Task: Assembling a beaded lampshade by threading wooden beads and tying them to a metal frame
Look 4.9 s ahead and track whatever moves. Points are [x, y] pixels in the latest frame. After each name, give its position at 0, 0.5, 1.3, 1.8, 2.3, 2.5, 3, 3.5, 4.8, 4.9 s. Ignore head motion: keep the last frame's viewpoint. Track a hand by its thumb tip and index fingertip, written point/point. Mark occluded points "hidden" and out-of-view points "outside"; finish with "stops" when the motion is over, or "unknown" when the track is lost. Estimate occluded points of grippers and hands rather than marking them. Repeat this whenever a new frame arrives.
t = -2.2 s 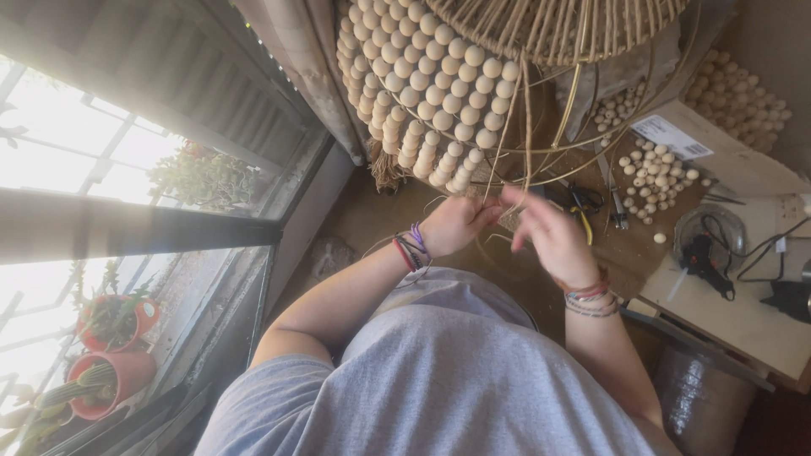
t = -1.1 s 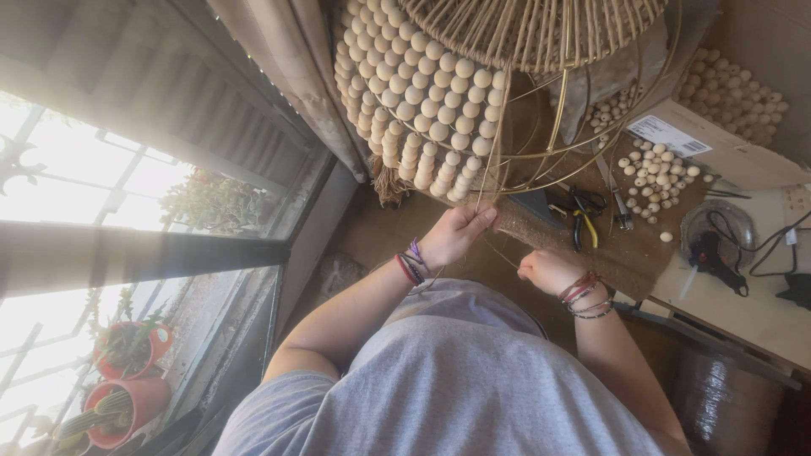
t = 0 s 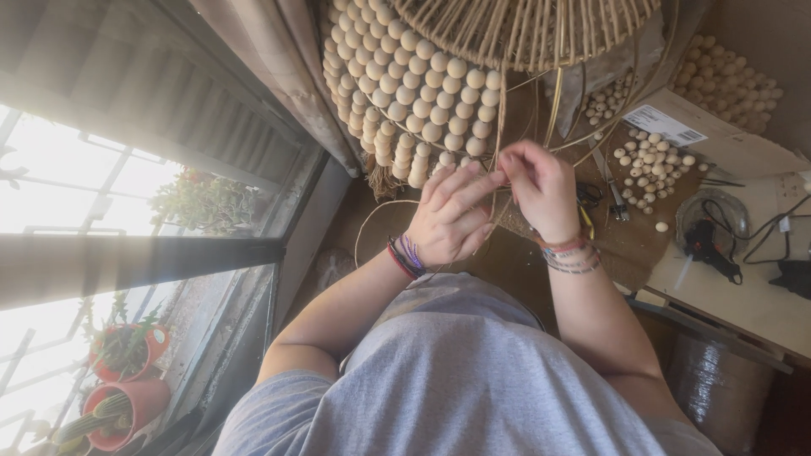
long jute twine strand: [495, 190] [485, 201] [501, 144] [500, 184] [499, 221] [507, 134] [528, 111] [517, 121] [506, 145] [508, 144]
left hand: [492, 226]/[489, 217] [459, 181]/[456, 209] [504, 152]/[515, 156] [499, 178]/[522, 192] [490, 191]/[487, 139] [492, 187]/[499, 135] [467, 129]/[496, 86] [497, 171]/[504, 125] [501, 54]/[499, 21] [502, 55]/[500, 21]
right hand: [508, 153]/[498, 160] [499, 201]/[493, 202] [525, 149]/[512, 152] [516, 238]/[511, 241] [531, 219]/[518, 195] [597, 128]/[588, 132] [566, 115]/[595, 145] [568, 116]/[587, 131] [537, 85]/[521, 83] [539, 86]/[524, 84]

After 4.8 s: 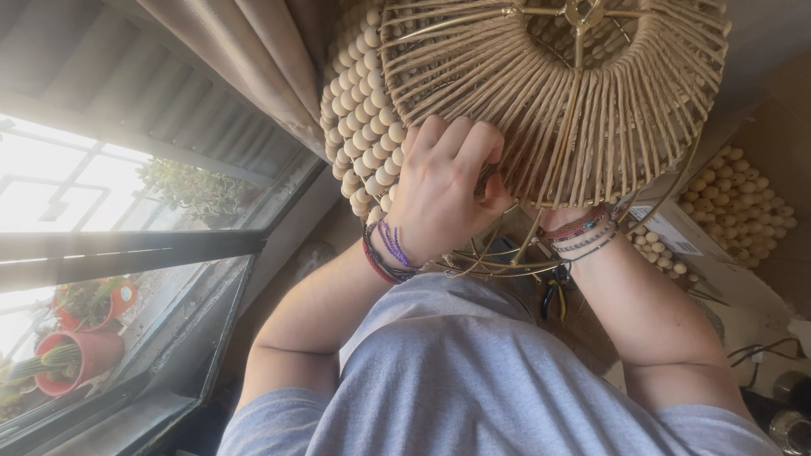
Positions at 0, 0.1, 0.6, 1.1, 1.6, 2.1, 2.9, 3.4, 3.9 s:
long jute twine strand: [488, 243] [490, 242] [500, 222] [517, 224] [489, 309] [486, 339] [472, 299] [454, 326] [462, 312]
left hand: [490, 182]/[490, 160] [491, 182]/[492, 160] [523, 165]/[502, 151] [542, 204]/[536, 197] [469, 327]/[475, 333] [475, 342]/[479, 346] [474, 309]/[484, 311] [464, 304]/[478, 310] [467, 303]/[475, 306]
right hand: [542, 174]/[529, 164] [543, 177]/[531, 167] [521, 196]/[510, 185] [534, 247]/[525, 243] [520, 244]/[547, 263] [556, 302]/[527, 280] [464, 349]/[462, 353] [456, 360]/[451, 366] [455, 356]/[458, 342]

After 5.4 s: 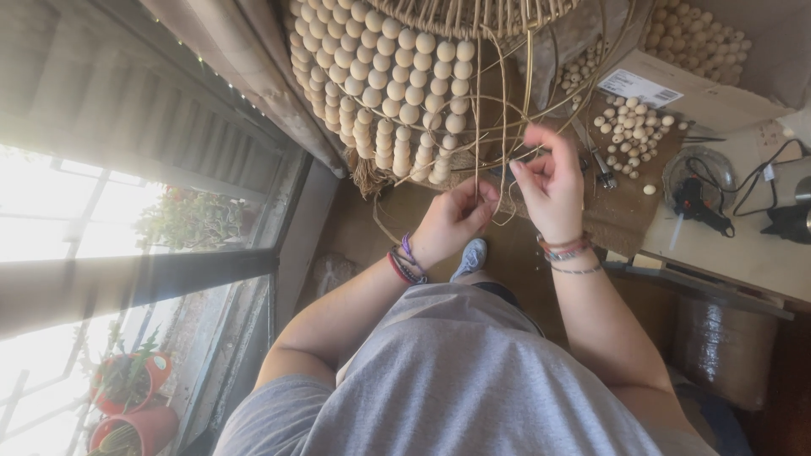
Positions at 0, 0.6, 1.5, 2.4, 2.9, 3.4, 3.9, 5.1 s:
long jute twine strand: [502, 184] [499, 211] [495, 196] [519, 189] [509, 201] [514, 182] [476, 208] [494, 195]
left hand: [495, 208]/[498, 201] [496, 215]/[501, 210] [488, 195]/[488, 195] [488, 202]/[486, 202] [497, 218]/[480, 195] [484, 208]/[485, 196] [478, 196]/[489, 194] [485, 210]/[481, 193]
right hand: [513, 161]/[530, 131] [482, 222]/[490, 219] [503, 231]/[489, 224] [508, 221]/[491, 205] [520, 199]/[503, 191] [518, 207]/[498, 226] [487, 243]/[486, 259] [509, 211]/[508, 246]

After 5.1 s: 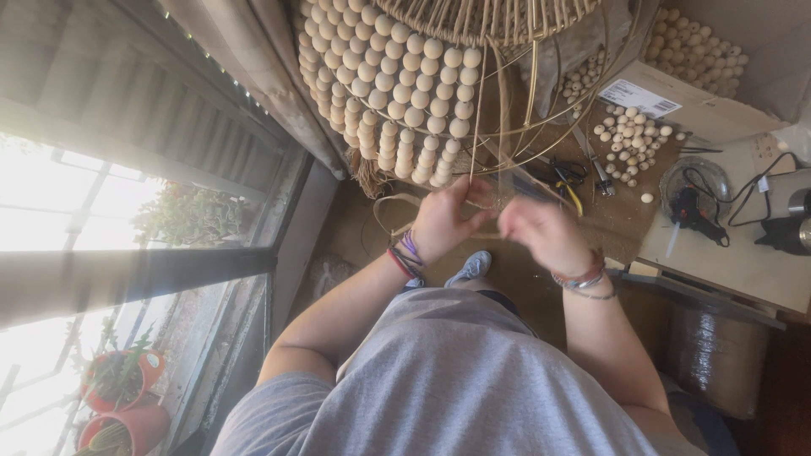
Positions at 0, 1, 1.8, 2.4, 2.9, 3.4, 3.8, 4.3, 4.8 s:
long jute twine strand: [499, 196] [485, 157] [490, 102] [501, 78] [503, 132] [506, 113] [505, 94] [483, 151] [509, 198]
left hand: [489, 211]/[486, 194] [469, 201]/[478, 151] [472, 176]/[478, 115] [491, 53]/[486, 21] [482, 32]/[493, 9] [494, 27]/outside outside/[508, 1] [487, 177]/[502, 188] [500, 216]/[503, 226]
right hand: [514, 212]/[512, 248] [480, 192]/[474, 204] [485, 92]/[474, 94] [491, 81]/[479, 82] [516, 85]/[507, 88] [510, 61]/[503, 67] [524, 71]/[517, 78] [549, 101]/[548, 118] [569, 142]/[543, 141]

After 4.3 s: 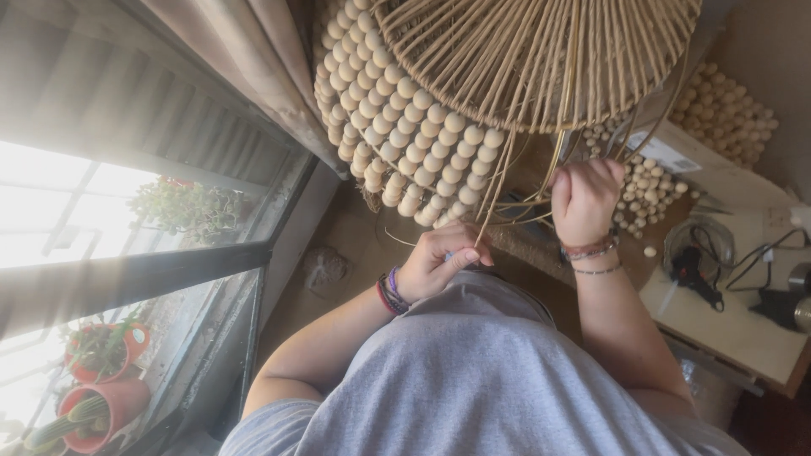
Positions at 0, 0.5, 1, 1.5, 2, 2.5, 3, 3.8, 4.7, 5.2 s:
long jute twine strand: [484, 228] [502, 283] [496, 272] [490, 249] [485, 270] [491, 278] [492, 273] [505, 254] [500, 261] [518, 259]
left hand: [484, 258]/[497, 267] [492, 292]/[493, 297] [507, 258]/[523, 262] [499, 257]/[514, 271] [492, 236]/[511, 256] [504, 246]/[513, 276] [500, 250]/[509, 273] [494, 264]/[492, 273] [495, 275]/[487, 271] [501, 281]/[487, 266]
right hand: [560, 173]/[558, 186] [570, 254]/[544, 244] [490, 311]/[495, 332] [507, 176]/[512, 184] [486, 297]/[492, 302] [500, 300]/[497, 310] [504, 299]/[497, 303] [516, 276]/[505, 248] [511, 274]/[498, 259] [521, 270]/[497, 251]

